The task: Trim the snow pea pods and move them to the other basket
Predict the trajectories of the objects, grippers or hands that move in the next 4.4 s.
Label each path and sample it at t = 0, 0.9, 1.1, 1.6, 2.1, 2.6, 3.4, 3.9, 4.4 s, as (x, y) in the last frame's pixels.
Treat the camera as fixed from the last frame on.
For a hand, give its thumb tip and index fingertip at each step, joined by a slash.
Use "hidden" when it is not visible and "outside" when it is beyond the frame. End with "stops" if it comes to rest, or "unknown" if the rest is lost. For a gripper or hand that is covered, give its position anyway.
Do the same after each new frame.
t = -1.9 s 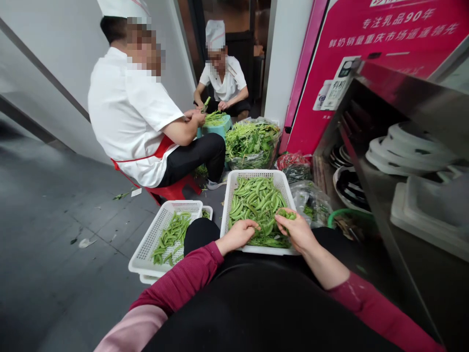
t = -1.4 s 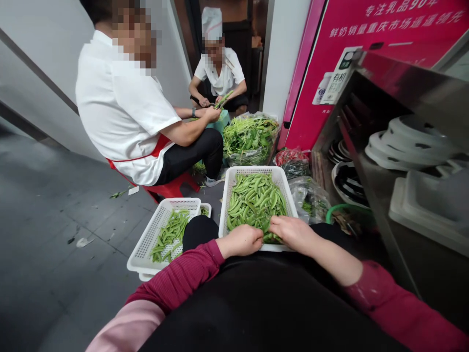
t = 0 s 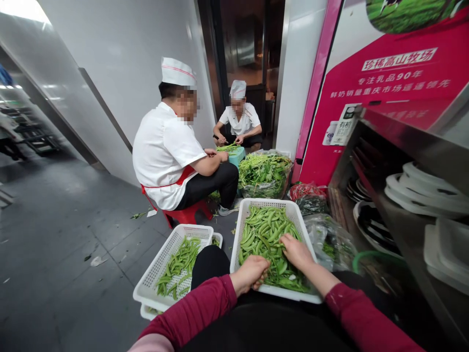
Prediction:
handful of green snow pea pods: (286, 245) (288, 260) (305, 259) (295, 270) (290, 278) (286, 244) (292, 261) (298, 277) (288, 276)
left hand: (272, 261)/(267, 271) (270, 268)/(272, 274) (263, 267)/(267, 273) (276, 275)/(280, 286) (273, 269)/(275, 280) (272, 267)/(268, 280) (282, 273)/(281, 280) (274, 268)/(280, 261) (276, 282)/(275, 289)
right hand: (286, 247)/(280, 245) (279, 265)/(280, 261) (294, 253)/(293, 248) (287, 261)/(286, 256) (281, 277)/(282, 283) (285, 244)/(281, 241) (279, 253)/(285, 252) (287, 271)/(290, 274) (283, 295)/(283, 288)

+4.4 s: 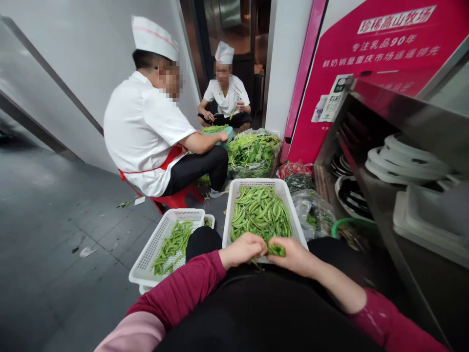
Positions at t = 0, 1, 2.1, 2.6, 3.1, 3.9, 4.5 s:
handful of green snow pea pods: (276, 250) (281, 231) (288, 263) (278, 264) (304, 236) (283, 229) (282, 233)
left hand: (265, 257)/(264, 263) (265, 236)/(269, 238) (253, 234)/(258, 230) (261, 273)/(256, 273) (262, 251)/(256, 262) (265, 232)/(267, 231) (272, 240)/(270, 238)
right hand: (272, 268)/(272, 261) (274, 221)/(277, 223) (276, 253)/(275, 255) (279, 278)/(275, 269) (296, 225)/(297, 223) (277, 223)/(276, 220) (272, 232)/(272, 228)

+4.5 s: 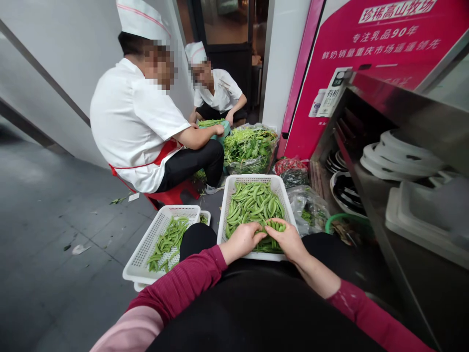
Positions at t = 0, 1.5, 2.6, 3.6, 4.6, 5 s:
handful of green snow pea pods: (276, 228) (284, 227) (210, 212) hidden hidden hidden
handful of green snow pea pods: hidden hidden hidden (255, 237) (273, 241) (276, 246)
left hand: (265, 234)/(264, 233) (259, 238)/(261, 247) (247, 243)/(254, 244) (241, 237)/(248, 234) (252, 226)/(254, 229) (265, 244)/(263, 243)
right hand: (266, 227)/(266, 222) (279, 226)/(277, 220) (200, 205)/(201, 206) (255, 234)/(261, 236) (267, 230)/(266, 238) (267, 236)/(268, 244)

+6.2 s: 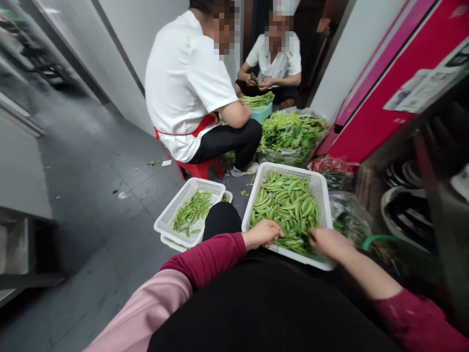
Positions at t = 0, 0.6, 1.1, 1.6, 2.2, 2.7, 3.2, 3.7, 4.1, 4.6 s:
handful of green snow pea pods: (311, 239) (299, 237) (313, 249) (304, 249) (300, 218) (311, 235) (308, 240) (314, 249) (310, 231) (291, 210)
left hand: (277, 234)/(283, 236) (293, 241)/(290, 244) (284, 222)/(290, 217) (295, 251)/(289, 254) (281, 231)/(290, 232) (300, 230)/(298, 238) (296, 236)/(296, 242) (303, 246)/(296, 242) (299, 222)/(294, 230) (286, 220)/(275, 230)
right hand: (308, 238)/(309, 240) (298, 228)/(298, 233) (309, 243)/(302, 240) (299, 258)/(304, 263) (296, 214)/(300, 212) (306, 221)/(304, 221) (305, 233)/(295, 227) (307, 242)/(302, 246) (300, 228)/(299, 232) (287, 212)/(290, 208)

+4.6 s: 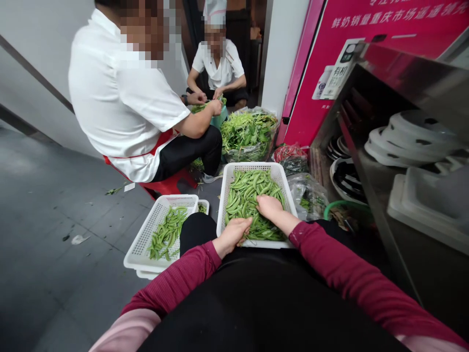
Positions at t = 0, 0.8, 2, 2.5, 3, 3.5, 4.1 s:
handful of green snow pea pods: (261, 205) (271, 218) (272, 241) (284, 208) (281, 205) (279, 222) (296, 209)
left hand: (253, 217)/(247, 230) (264, 229)/(263, 237) (261, 246)/(256, 247) (251, 219)/(247, 230) (259, 220)/(258, 224) (266, 220)/(267, 225) (253, 218)/(259, 215)
right hand: (258, 208)/(259, 204) (263, 212)/(270, 210) (270, 254)/(272, 253) (277, 195)/(279, 198) (275, 205)/(275, 200) (277, 223)/(267, 219) (291, 209)/(284, 204)

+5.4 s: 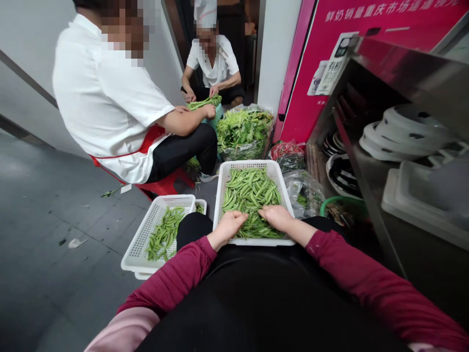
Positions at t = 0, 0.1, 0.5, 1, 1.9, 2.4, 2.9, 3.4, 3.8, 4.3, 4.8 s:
handful of green snow pea pods: (265, 214) (263, 215) (274, 214) (272, 216) (282, 211) (272, 212) (292, 215) (260, 225) (253, 226) (262, 215) (267, 219)
left hand: (248, 213)/(241, 224) (250, 217)/(244, 226) (260, 218)/(263, 221) (258, 217)/(261, 223) (257, 224)/(258, 232) (262, 213)/(260, 221) (244, 227)/(238, 228) (243, 210)/(240, 216) (238, 214)/(231, 218) (256, 221)/(245, 222) (257, 223)/(253, 225)
right hand: (266, 215)/(263, 216) (263, 217)/(263, 219) (271, 213)/(265, 212) (267, 217)/(263, 216) (276, 213)/(275, 202) (261, 216)/(261, 214) (287, 200)/(288, 204) (258, 228)/(257, 225) (254, 232)/(253, 231) (262, 219)/(261, 216) (257, 221)/(257, 215)

